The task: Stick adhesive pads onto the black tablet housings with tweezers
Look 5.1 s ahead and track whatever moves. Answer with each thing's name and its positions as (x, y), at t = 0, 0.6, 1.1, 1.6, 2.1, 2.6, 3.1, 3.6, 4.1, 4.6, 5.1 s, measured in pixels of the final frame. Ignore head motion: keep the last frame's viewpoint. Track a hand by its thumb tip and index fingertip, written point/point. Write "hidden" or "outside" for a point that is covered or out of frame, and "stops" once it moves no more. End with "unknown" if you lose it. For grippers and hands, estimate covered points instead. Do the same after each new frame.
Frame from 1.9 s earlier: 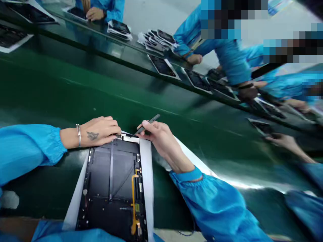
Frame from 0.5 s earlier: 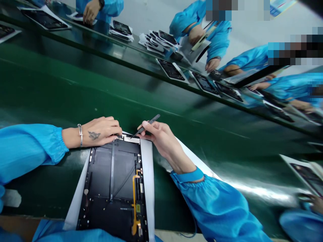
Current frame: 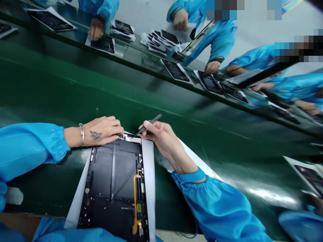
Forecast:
black tweezers: (148, 125) (147, 125) (149, 123) (146, 129) (144, 133) (143, 136) (162, 130) (160, 129) (160, 130) (162, 127) (132, 133)
black tablet housing on white sheet: (116, 188) (115, 189) (113, 184) (113, 185) (113, 186) (113, 185) (112, 184) (110, 182) (110, 182) (109, 182) (113, 185)
left hand: (118, 137)/(120, 136) (116, 137)/(120, 136) (114, 136)/(120, 136) (115, 136)/(120, 135) (114, 135)/(119, 135) (114, 136)/(116, 137) (114, 136)/(121, 137) (116, 137)/(124, 136) (115, 137)/(123, 136) (116, 137)/(126, 136) (110, 134)/(124, 136)
right hand: (143, 121)/(146, 133) (143, 121)/(145, 133) (142, 120)/(143, 133) (139, 126)/(132, 131) (136, 131)/(130, 135) (136, 136)/(131, 137) (156, 125)/(150, 131) (155, 125)/(146, 131) (155, 125)/(147, 131) (157, 123)/(148, 128) (129, 134)/(126, 137)

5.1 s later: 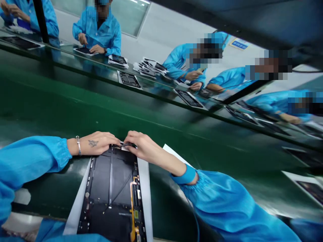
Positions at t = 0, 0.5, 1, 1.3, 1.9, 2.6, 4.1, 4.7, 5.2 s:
black tweezers: (129, 145) (128, 148) (144, 151) (146, 162) (141, 155) (139, 148) (168, 149) (158, 151) (151, 153)
black tablet housing on white sheet: (113, 196) (111, 196) (111, 192) (111, 191) (111, 192) (112, 194) (105, 92) (89, 100) (89, 100)
left hand: (110, 145)/(122, 147) (110, 147)/(119, 147) (108, 147)/(121, 147) (109, 148)/(121, 147) (109, 148)/(121, 147) (109, 148)/(120, 148) (88, 83)/(84, 79) (105, 144)/(106, 138) (109, 149)/(110, 142)
right hand: (127, 145)/(124, 148) (129, 149)/(126, 151) (142, 149)/(135, 152) (145, 159)/(131, 155) (134, 153)/(127, 155) (136, 148)/(133, 152) (161, 146)/(153, 144) unknown

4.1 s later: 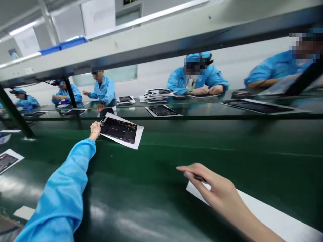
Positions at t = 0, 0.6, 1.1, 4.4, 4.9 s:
black tweezers: (197, 177) (188, 181) (182, 184) (205, 149) (202, 148)
black tablet housing on white sheet: (119, 130) (85, 124) stops
left hand: (106, 126)/(104, 124) (130, 177)/(131, 171) (136, 184)/(135, 175) unknown

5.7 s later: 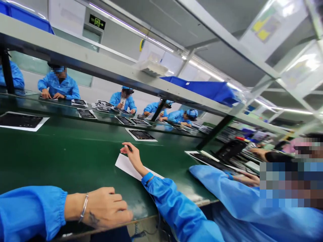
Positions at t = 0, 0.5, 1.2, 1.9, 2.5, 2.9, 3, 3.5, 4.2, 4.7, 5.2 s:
black tweezers: (129, 148) (124, 142) (117, 136) (183, 178) (179, 185) (176, 181) stops
black tablet housing on white sheet: (141, 135) (128, 134) (110, 133) (83, 189) (86, 197) stops

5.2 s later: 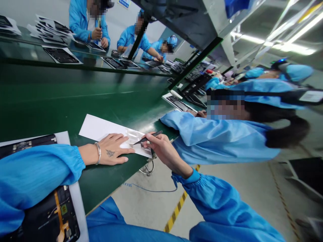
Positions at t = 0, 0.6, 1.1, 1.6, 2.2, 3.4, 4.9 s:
black tweezers: (147, 138) (74, 131) (63, 134) (62, 134) (62, 134) (61, 135) (60, 133)
black tablet housing on white sheet: (40, 198) (43, 209) (51, 208) (53, 208) (54, 208) (51, 208) (50, 210)
small silver adhesive pad: (131, 145) (54, 149) (49, 149) (49, 150) (48, 150) (47, 151) (42, 146)
left hand: (128, 160)/(134, 152) (24, 153)/(29, 151) (28, 158)/(39, 155) (30, 158)/(40, 156) (31, 158)/(41, 156) (30, 159)/(42, 154) (35, 158)/(41, 153)
right hand: (145, 134)/(145, 140) (64, 128)/(73, 136) (57, 130)/(64, 140) (56, 130)/(65, 142) (54, 131)/(64, 142) (51, 135)/(57, 140) (54, 129)/(58, 136)

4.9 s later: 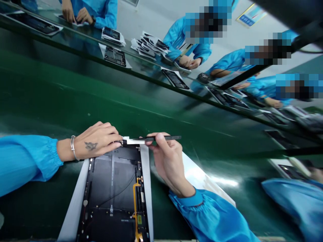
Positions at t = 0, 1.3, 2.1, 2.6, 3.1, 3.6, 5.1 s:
black tweezers: (156, 138) (150, 137) (148, 136) (148, 136) (148, 135) (149, 138) (160, 146)
left hand: (119, 145)/(120, 142) (114, 140)/(119, 145) (114, 140)/(120, 144) (114, 140)/(123, 144) (114, 140)/(122, 142) (112, 144)/(120, 144) (112, 142)/(121, 143)
right hand: (156, 133)/(149, 139) (146, 133)/(145, 145) (143, 131)/(144, 144) (143, 131)/(144, 145) (142, 130)/(144, 144) (143, 132)/(140, 140) (151, 144)/(146, 146)

